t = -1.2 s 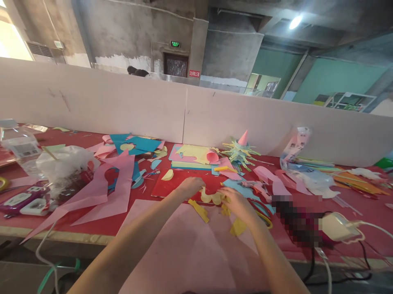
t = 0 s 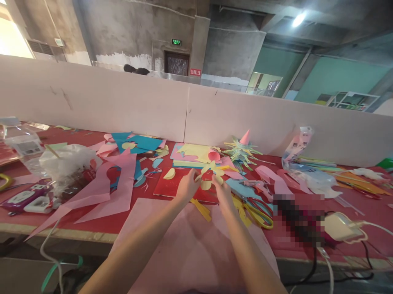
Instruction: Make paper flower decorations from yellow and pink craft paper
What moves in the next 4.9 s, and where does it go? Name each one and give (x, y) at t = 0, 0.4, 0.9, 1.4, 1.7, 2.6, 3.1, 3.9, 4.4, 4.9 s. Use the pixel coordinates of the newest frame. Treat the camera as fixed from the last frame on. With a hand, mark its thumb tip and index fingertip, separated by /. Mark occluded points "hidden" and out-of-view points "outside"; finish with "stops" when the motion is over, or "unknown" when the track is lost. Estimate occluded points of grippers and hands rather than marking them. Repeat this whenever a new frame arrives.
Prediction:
yellow paper flower ring: (207, 176) (203, 181) (204, 186) (199, 197) (198, 196) (195, 183) (195, 180) (196, 180) (197, 181) (194, 185)
left hand: (200, 179)/(199, 177) (196, 178)/(197, 178) (196, 181)/(197, 182) (194, 179)/(196, 182) (195, 182)/(195, 183) (186, 172)/(185, 171) (186, 173)/(185, 172) (185, 171)/(186, 175) (186, 175)/(183, 170) (182, 175)/(183, 170)
right hand: (214, 178)/(210, 178) (212, 178)/(206, 176) (216, 177)/(212, 180) (207, 183)/(206, 190) (208, 182)/(206, 189) (208, 182)/(206, 180) (203, 186)/(203, 189) (206, 183)/(208, 190) (210, 180)/(213, 178) (209, 161)/(211, 154)

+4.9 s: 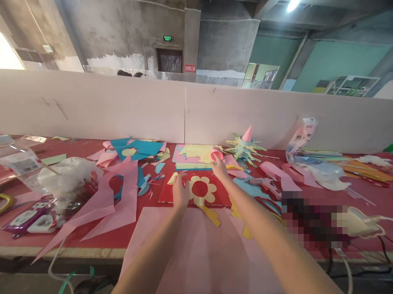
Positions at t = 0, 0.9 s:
pink paper cone: (216, 156) (200, 142)
right hand: (213, 162)/(214, 154) (207, 156)/(207, 147)

